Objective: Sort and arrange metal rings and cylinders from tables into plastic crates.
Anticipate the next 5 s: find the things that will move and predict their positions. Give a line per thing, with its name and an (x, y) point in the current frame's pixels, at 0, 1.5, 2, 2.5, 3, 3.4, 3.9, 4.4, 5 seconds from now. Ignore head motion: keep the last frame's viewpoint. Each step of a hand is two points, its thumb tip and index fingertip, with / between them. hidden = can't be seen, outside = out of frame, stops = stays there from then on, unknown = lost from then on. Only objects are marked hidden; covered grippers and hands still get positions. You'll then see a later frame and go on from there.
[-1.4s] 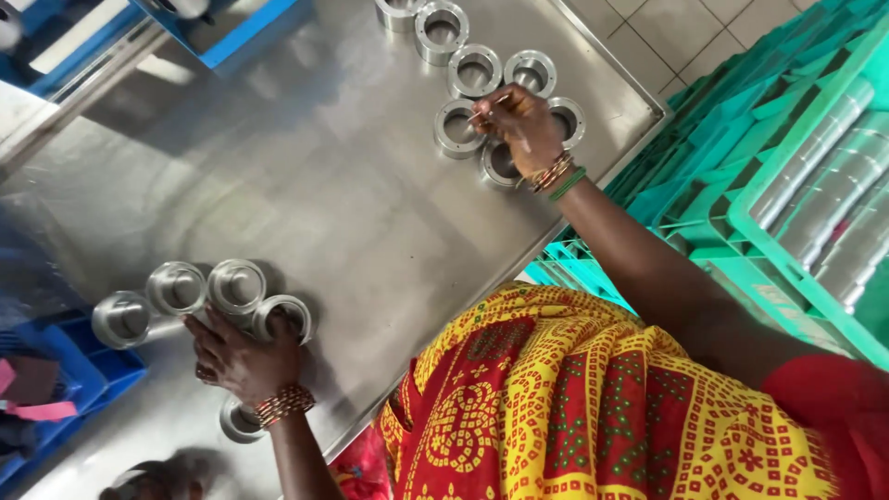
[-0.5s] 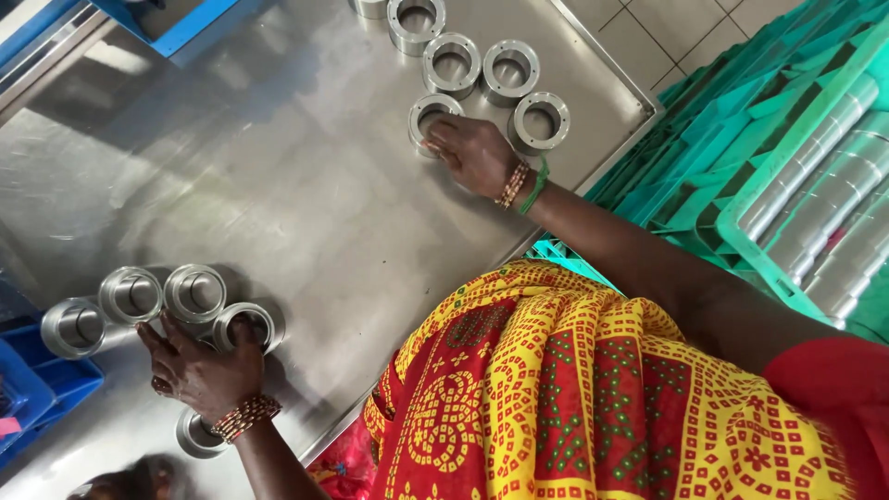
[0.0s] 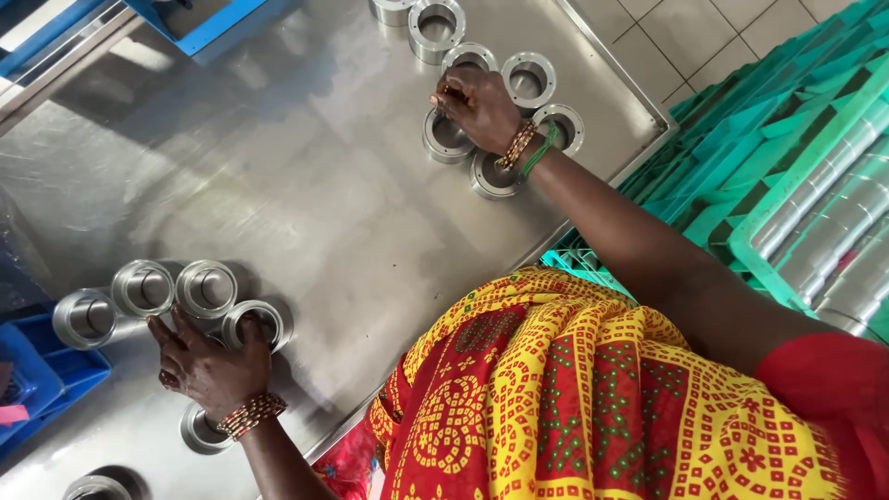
machined metal ring: (449, 135) (396, 178) (337, 236) (282, 261) (307, 289) stops
machined metal ring: (496, 172) (483, 151) (481, 150) (483, 150) (483, 150) (473, 172) (330, 216) (292, 233) (296, 229)
machined metal ring: (557, 131) (557, 131) (557, 131) (557, 131) (557, 131) (563, 120) (463, 151) (440, 155) (440, 155)
left hand: (247, 323)/(170, 305) (355, 168)/(374, 186) (313, 243)/(290, 238) (263, 270)/(217, 253) (465, 199)/(455, 173) (473, 188)/(471, 180) (314, 214)/(298, 200) (281, 246)/(255, 230) (281, 242)/(257, 231)
right hand: (432, 96)/(445, 98) (469, 151)/(476, 150) (472, 144)/(478, 143) (494, 151)/(503, 148) (495, 121)/(503, 125) (530, 114)/(530, 113) (452, 152)/(456, 149) (420, 142)/(425, 138) (451, 165)/(452, 160)

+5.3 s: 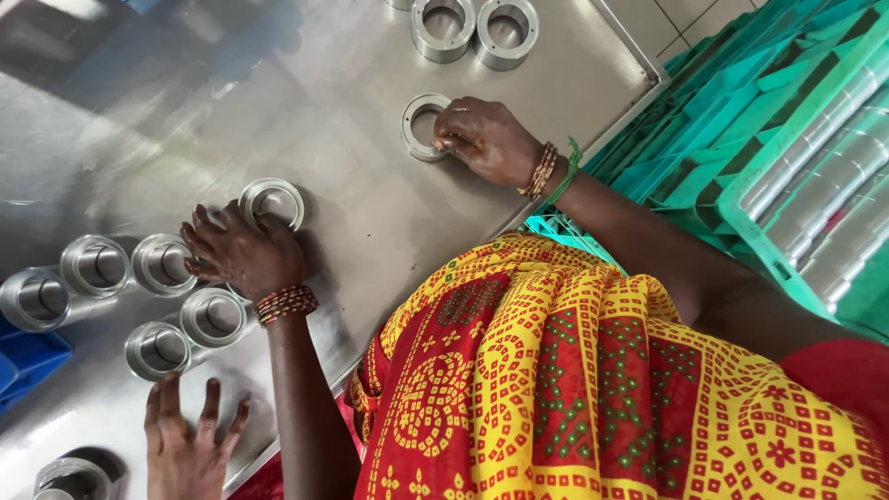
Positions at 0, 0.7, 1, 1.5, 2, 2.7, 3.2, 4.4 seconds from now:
machined metal ring: (271, 207) (268, 230) stops
machined metal ring: (429, 126) (429, 126) (429, 134) (357, 132) (292, 176) (295, 182) (292, 181) (288, 176)
machined metal ring: (443, 25) (443, 25) (443, 25) (437, 67) (449, 97) (449, 97) (449, 97) (431, 72)
left hand: (260, 217)/(235, 205) (433, 173)/(419, 134) (455, 154)/(447, 142) (344, 145)/(325, 120) (285, 184)/(252, 151) (287, 193)/(251, 157) (287, 193)/(252, 160) (442, 122)/(431, 86)
right hand: (441, 142)/(443, 140) (439, 89)/(446, 83) (465, 62)/(469, 62) (441, 111)/(432, 81) (460, 100)/(463, 88) (465, 112)/(468, 101) (435, 91)/(438, 90) (442, 36)/(449, 32)

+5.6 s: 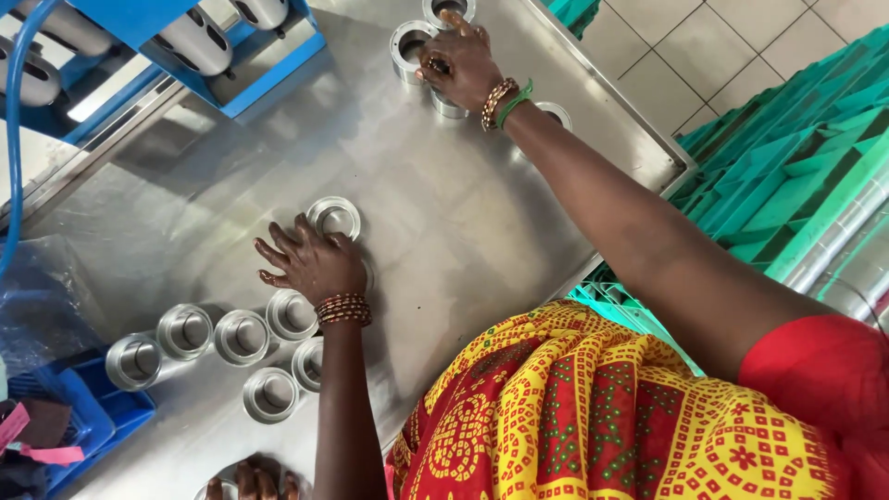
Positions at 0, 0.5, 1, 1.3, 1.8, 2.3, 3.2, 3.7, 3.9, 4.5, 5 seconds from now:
machined metal ring: (333, 221) (331, 216) (309, 223) (317, 229) stops
machined metal ring: (451, 97) (447, 102) (495, 198) (510, 186) stops
machined metal ring: (414, 49) (409, 55) (446, 172) (455, 163) (455, 163) (455, 163) (455, 163) (458, 164) (451, 168) (400, 201) (381, 206)
machined metal ring: (449, 10) (439, 6) (474, 121) (490, 118) stops
left hand: (334, 236)/(300, 215) (334, 231)/(300, 215) (309, 233)/(272, 227) (309, 240)/(264, 234) (313, 238)/(269, 231) (316, 244)/(274, 236) (383, 217)/(367, 198) (476, 187)/(468, 177) (468, 182)/(460, 176) (383, 212)/(363, 193) (368, 223)/(344, 199)
right hand: (421, 78)/(426, 70) (417, 81)/(424, 68) (465, 168)/(466, 168) (473, 155)/(476, 149) (465, 165)/(469, 161) (461, 126)/(470, 123) (427, 155)/(437, 152) (465, 86)/(473, 82) (466, 96)/(473, 91) (486, 132)/(487, 131) (509, 92)/(513, 93)

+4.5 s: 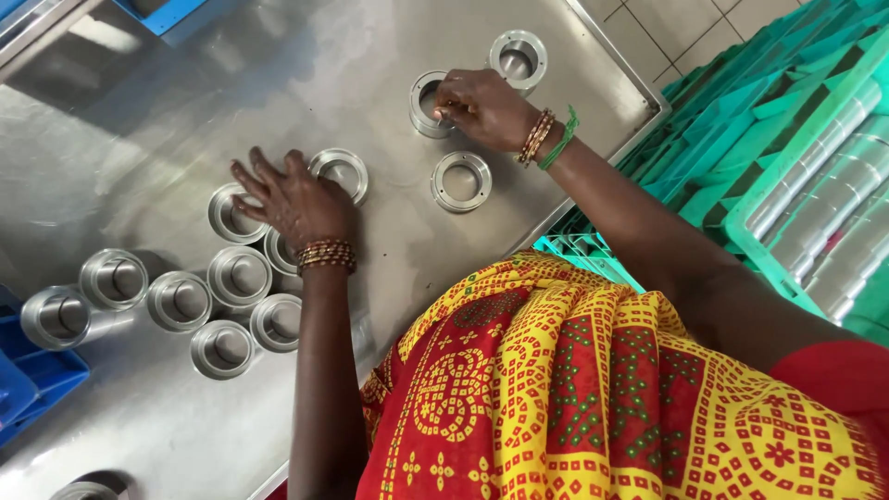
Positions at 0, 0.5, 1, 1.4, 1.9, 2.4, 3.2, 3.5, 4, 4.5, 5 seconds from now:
machined metal ring: (239, 212) (239, 212) (239, 212) (239, 212) (239, 212) (239, 212) (239, 212) (239, 212) (239, 212) (239, 212) (230, 168)
machined metal ring: (517, 60) (517, 60) (517, 60) (517, 60) (517, 60) (517, 60) (517, 60) (517, 60) (544, 40) (492, 106) (501, 108)
machined metal ring: (460, 182) (460, 182) (460, 182) (460, 182) (460, 182) (460, 182) (460, 182) (465, 150) (441, 184) (399, 161) (345, 156)
machined metal ring: (338, 176) (320, 178) (330, 163) stops
machined metal ring: (436, 103) (436, 103) (452, 102) (427, 100) (363, 94) (343, 92) (372, 89) (372, 89) (372, 89) (381, 73) (320, 98)
left hand: (323, 185)/(302, 162) (306, 196)/(281, 166) (436, 140)/(431, 106) (421, 110)/(415, 114) (341, 108)/(320, 91) (325, 113)/(292, 79) (427, 174)/(423, 159) (472, 187)/(466, 160) (445, 177)/(425, 168) (392, 166)/(351, 91) (331, 169)/(309, 136)
right hand: (442, 110)/(444, 110) (473, 69)/(477, 71) (462, 84)/(471, 83) (476, 87)/(477, 85) (464, 140)/(472, 136) (459, 163)/(467, 156) (480, 160)/(483, 153) (481, 163)/(485, 154) (509, 85)/(521, 81) (491, 107)/(495, 96) (489, 119)/(492, 112)

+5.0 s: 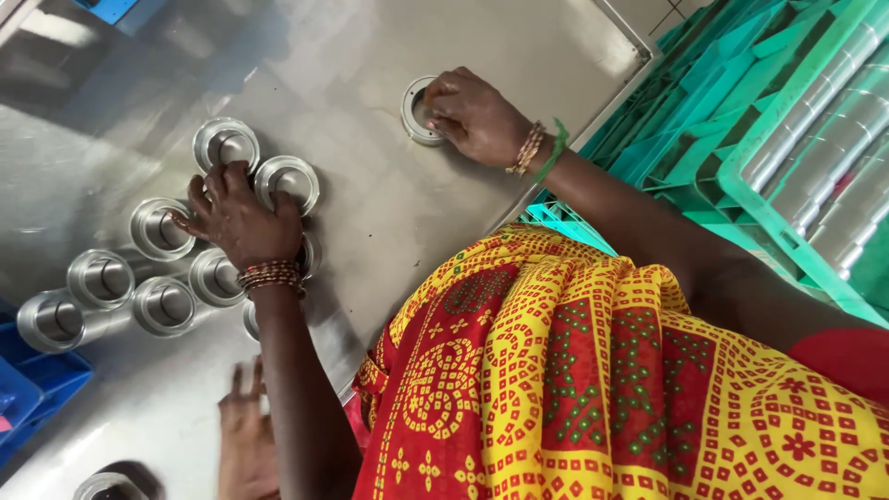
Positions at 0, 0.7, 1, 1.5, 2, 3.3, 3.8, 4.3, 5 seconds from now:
machined metal ring: (163, 228) (152, 249) (152, 249) (152, 249) (152, 249) hidden hidden hidden hidden
machined metal ring: (429, 110) (429, 110) (429, 110) (405, 118) (406, 114) hidden hidden hidden hidden
machined metal ring: (288, 186) (290, 192) (278, 204) (278, 204) (278, 204) hidden hidden hidden hidden
machined metal ring: (225, 147) (217, 165) (217, 165) (217, 165) (217, 165) hidden hidden hidden hidden
left hand: (278, 201)/(249, 170) (281, 200)/(247, 169) (332, 180)/(303, 153) (422, 180)/(410, 128) (430, 149)/(419, 141) (288, 191)/(250, 157) unknown
right hand: (428, 123)/(432, 113) (422, 82)/(430, 82) (405, 88)/(421, 84) (429, 95)/(442, 88) (425, 96)/(440, 92) (462, 144)/(476, 142) (776, 173)/(795, 129) outside outside

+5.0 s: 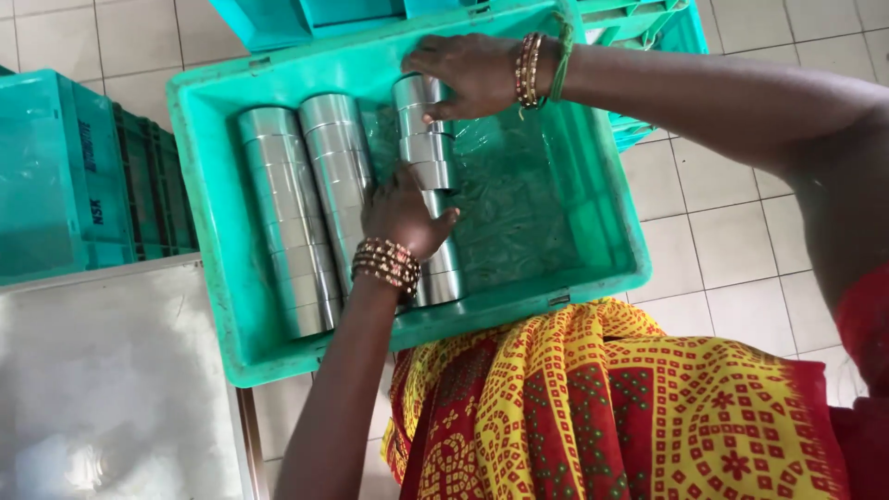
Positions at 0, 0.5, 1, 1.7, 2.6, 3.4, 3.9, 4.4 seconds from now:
machined metal ring: (418, 90) (426, 71) (426, 71) (471, 57) (108, 383) (42, 479) (42, 479) hidden
machined metal ring: (422, 119) (418, 108) (448, 89) (478, 84) (113, 415) (119, 478) (131, 427) outside
machined metal ring: (426, 147) (427, 140) (454, 116) (529, 121) (387, 224) outside stops
machined metal ring: (431, 175) (437, 169) (477, 163) (541, 153) (461, 174) (133, 375) (149, 389) (49, 493)
left hand: (459, 212)/(397, 155) (447, 196)/(405, 134) (401, 107)/(411, 59) (469, 100)/(464, 36) (125, 394)/(80, 381) (128, 483)/(73, 499) (143, 427)/(113, 432) (139, 401)/(105, 397)
right hand: (432, 124)/(407, 69) (458, 201)/(407, 131) (436, 146)/(417, 115) (554, 132)/(524, 93) (494, 134)/(448, 100) (149, 344)/(124, 342) (153, 364)/(132, 354) (458, 235)/(403, 180)

